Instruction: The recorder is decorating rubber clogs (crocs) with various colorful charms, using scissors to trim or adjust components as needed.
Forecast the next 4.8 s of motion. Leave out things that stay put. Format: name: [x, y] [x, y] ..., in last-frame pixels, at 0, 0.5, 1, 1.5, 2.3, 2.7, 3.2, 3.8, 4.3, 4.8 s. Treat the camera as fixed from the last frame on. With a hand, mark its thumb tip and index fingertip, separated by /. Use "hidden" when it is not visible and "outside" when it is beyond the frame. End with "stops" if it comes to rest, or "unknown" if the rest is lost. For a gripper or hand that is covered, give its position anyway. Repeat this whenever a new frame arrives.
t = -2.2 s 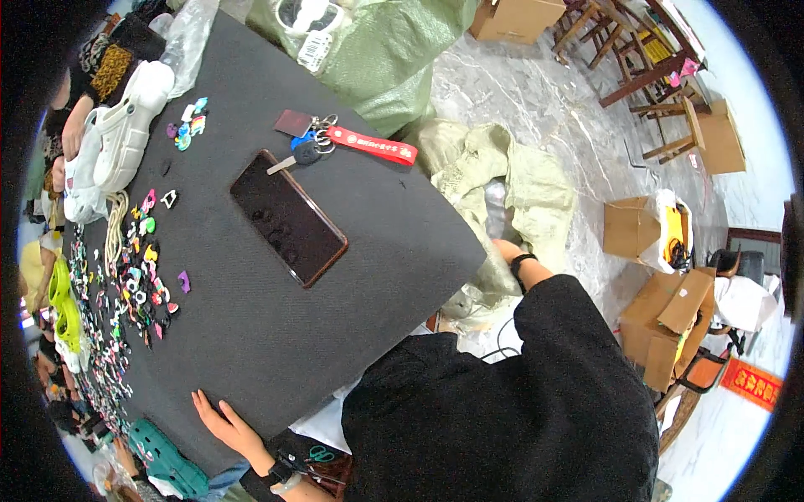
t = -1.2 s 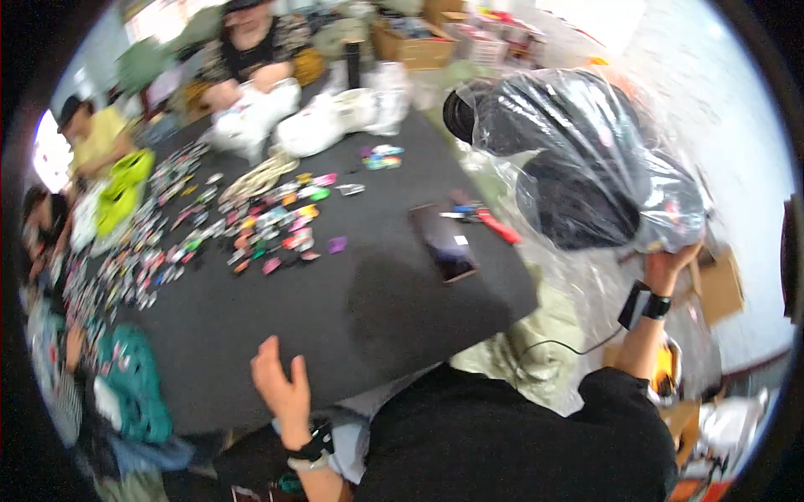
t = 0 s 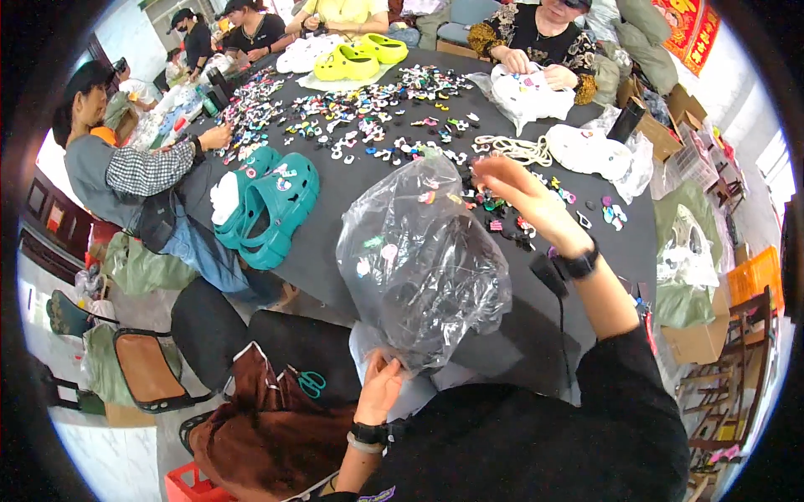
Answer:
clear plastic bag: [421, 261] [413, 251] [410, 246] [435, 305] [238, 341] [210, 379] [331, 418] [383, 418] [398, 318] [419, 323]
black clog with green and pink charms: [389, 276] [380, 264] [380, 259] [406, 344] [427, 295] [374, 260] [393, 254] stops
black clog with yellow and LOVE charms: [455, 245] [448, 239] [445, 229] [459, 285] [467, 234] [440, 225] [448, 233] stops
thin clear plastic tie loop: hidden hidden hidden hidden [483, 318] [437, 288] stops
left hand: [393, 360]/[392, 343] [383, 336]/[390, 338] [392, 335]/[389, 323] [339, 304]/[351, 294] [191, 431]/[191, 417] [160, 459]/[154, 447] [206, 486]/[183, 468] [247, 431]/[228, 411] [303, 415]/[273, 388] [323, 445]/[313, 393]
right hand: [489, 182]/[478, 168] [455, 351]/[440, 314] [429, 322]/[426, 287] [518, 372]/[497, 361] [496, 320]/[483, 295] [435, 332]/[420, 287] [398, 401]/[384, 384] [501, 434]/[442, 377] [535, 326]/[530, 278] [538, 369]/[529, 306]

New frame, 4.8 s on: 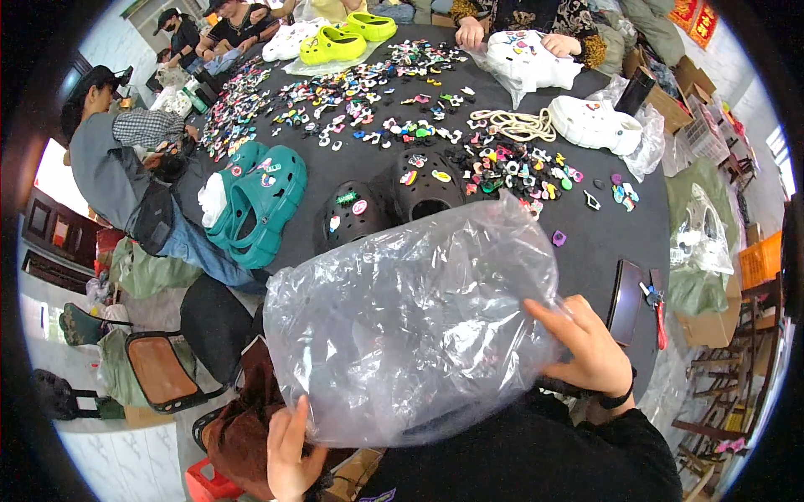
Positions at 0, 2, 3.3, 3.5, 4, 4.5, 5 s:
clear plastic bag: [408, 324] [306, 372] [309, 266] [404, 212] [455, 221] [434, 232] [429, 230]
black clog with yellow and LOVE charms: [427, 186] [427, 186] [427, 186] [427, 186] [427, 186] [434, 209] [433, 225]
left hand: [320, 444]/[304, 398] [357, 387]/[312, 335] [335, 271]/[323, 249] [411, 221]/[388, 188] [449, 274]/[423, 202] [445, 282]/[446, 273] [388, 295]/[393, 274]
right hand: [539, 371]/[528, 306] [359, 457]/[313, 348] [457, 263]/[451, 230] [480, 233]/[486, 175] [469, 225]/[465, 187] [463, 251]/[452, 249] [461, 241]/[440, 234]

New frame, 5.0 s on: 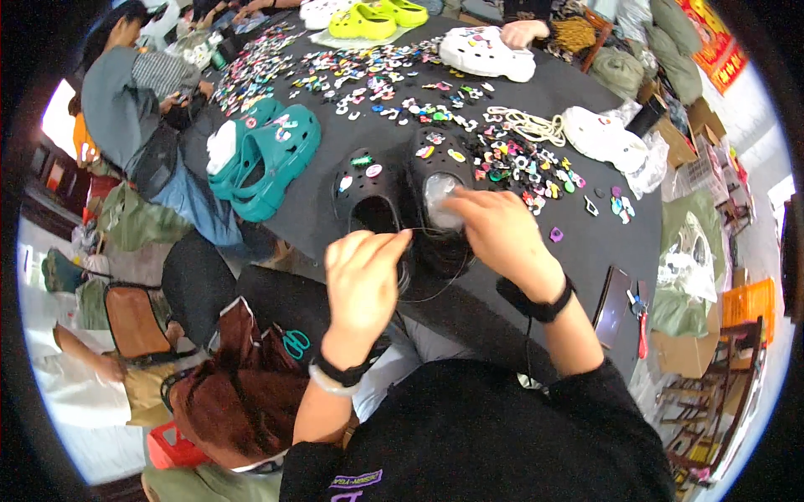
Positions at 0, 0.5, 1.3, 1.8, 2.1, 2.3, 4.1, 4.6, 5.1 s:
teal-handled scissors: [293, 341] [293, 341] [309, 352] [384, 353] [385, 359] [321, 343] [305, 343] stops
thin clear plastic tie loop: [425, 261] [411, 273] [418, 273] [420, 274] [449, 293] [457, 297] hidden hidden hidden
left hand: [394, 256]/[404, 235] [308, 350]/[303, 348] [323, 357]/[305, 340] [394, 388]/[384, 336] [393, 376]/[382, 342] [328, 346]/[320, 333] [349, 440]/[346, 440] [324, 375]/[323, 360] [420, 226]/[385, 221]
right hand: [472, 217]/[452, 207] [447, 304]/[442, 297] [431, 320]/[432, 314] [426, 328]/[426, 323] [431, 333]/[432, 329] [428, 383]/[427, 379] [408, 337]/[388, 318] [516, 195]/[514, 183] [475, 222]/[477, 192]

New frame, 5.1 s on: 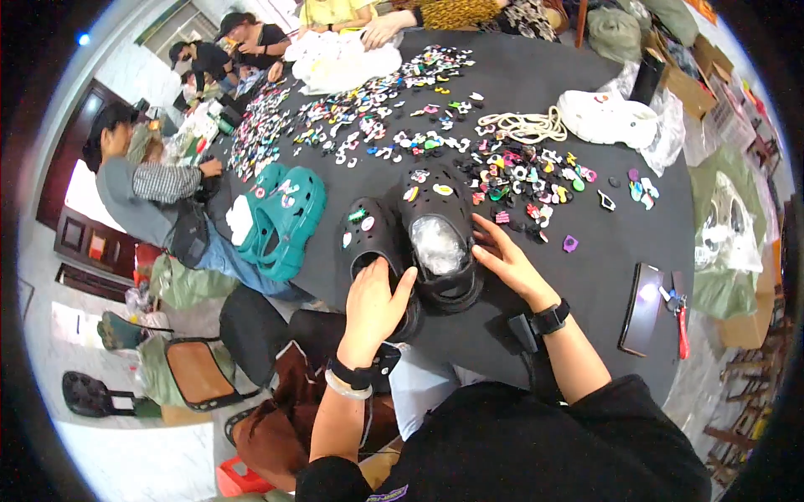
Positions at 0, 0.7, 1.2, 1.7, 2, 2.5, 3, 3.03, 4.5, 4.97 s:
clear plastic bag: [437, 243] [366, 267] [350, 253] [334, 239] stops
black clog with green and pink charms: [372, 251] [360, 204] [415, 259] [422, 253] [423, 253] [423, 251] [413, 245] [413, 244] [420, 253] [430, 253]
black clog with yellow and LOVE charms: [440, 238] [401, 241] [364, 307] [352, 286] stops
teal-handled scissors: [353, 378] [353, 378] [353, 378] [353, 378] [353, 378] [353, 378] [353, 378] [353, 378] [353, 384] [383, 393]
left hand: [414, 269]/[386, 268] [355, 250]/[334, 253] [355, 252]/[369, 242] [408, 294]/[408, 265] [422, 298]/[411, 271] [429, 290]/[411, 267] [428, 299]/[413, 270] [429, 300]/[415, 271] [361, 383]/[351, 382] [378, 409]/[365, 383]
right hand: [472, 251]/[474, 217] [470, 281]/[459, 270] [473, 270]/[472, 224] [467, 280]/[463, 241] [468, 281]/[466, 244] [470, 279]/[467, 243] [427, 280]/[421, 262] [429, 280]/[423, 262] [454, 269]/[449, 256] [461, 269]/[456, 252]

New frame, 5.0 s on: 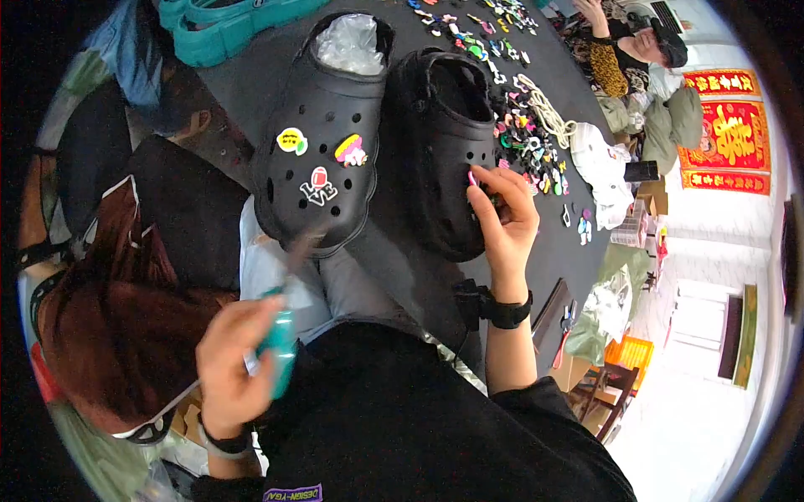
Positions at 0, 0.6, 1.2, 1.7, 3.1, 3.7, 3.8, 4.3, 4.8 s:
teal-handled scissors: [281, 314] [395, 216] [399, 214] [411, 215] [409, 223] [409, 230] [405, 231] [140, 287] [168, 260]
left hand: [278, 343]/[270, 294] [376, 271]/[411, 224] [383, 269]/[414, 220] [396, 270]/[419, 227] [401, 260]/[407, 229] [406, 254]/[416, 218] [397, 258]/[407, 215] [144, 298]/[133, 273] [169, 264]/[164, 251]
right hand: [471, 191]/[479, 171] [470, 192]/[478, 171] [469, 191]/[477, 170] [464, 194]/[473, 172] [467, 189]/[473, 170] [471, 184]/[470, 170] [474, 184]/[474, 170] [469, 207]/[470, 182] [451, 205]/[454, 194]

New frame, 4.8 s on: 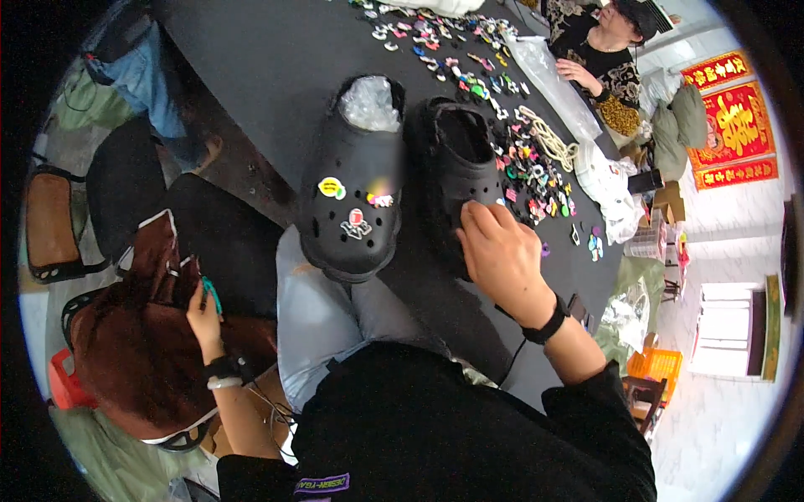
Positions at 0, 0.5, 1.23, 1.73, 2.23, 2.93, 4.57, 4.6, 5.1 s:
black clog with green and pink charms: [462, 178] [459, 182] [475, 191] [450, 194] [466, 200] [466, 200] [466, 200] [466, 200] [458, 206]
black clog with yellow and LOVE charms: [356, 179] [356, 179] [361, 174] [341, 162] [340, 166] [352, 166] [366, 170] [373, 170] [401, 147]
teal-handled scissors: [207, 289] [219, 293] [247, 305] stops
pink and orange shoe charm: hidden hidden hidden hidden hidden hidden [521, 205] [515, 202] [460, 197]
left hand: [208, 292]/[203, 281] [224, 296]/[213, 292] [259, 256]/[240, 220] [349, 255]/[304, 192] [353, 261]/[311, 197] [367, 262]/[320, 197] [380, 264]/[359, 195] [389, 266]/[375, 196] [449, 201]/[465, 146]
right hand: [466, 234]/[468, 225] [477, 250]/[480, 212] [403, 256]/[389, 211] [458, 254]/[479, 213] [506, 203]/[513, 189] [484, 162]/[495, 157] [530, 205]/[530, 184] [525, 200]/[525, 179] [466, 195]/[474, 175]

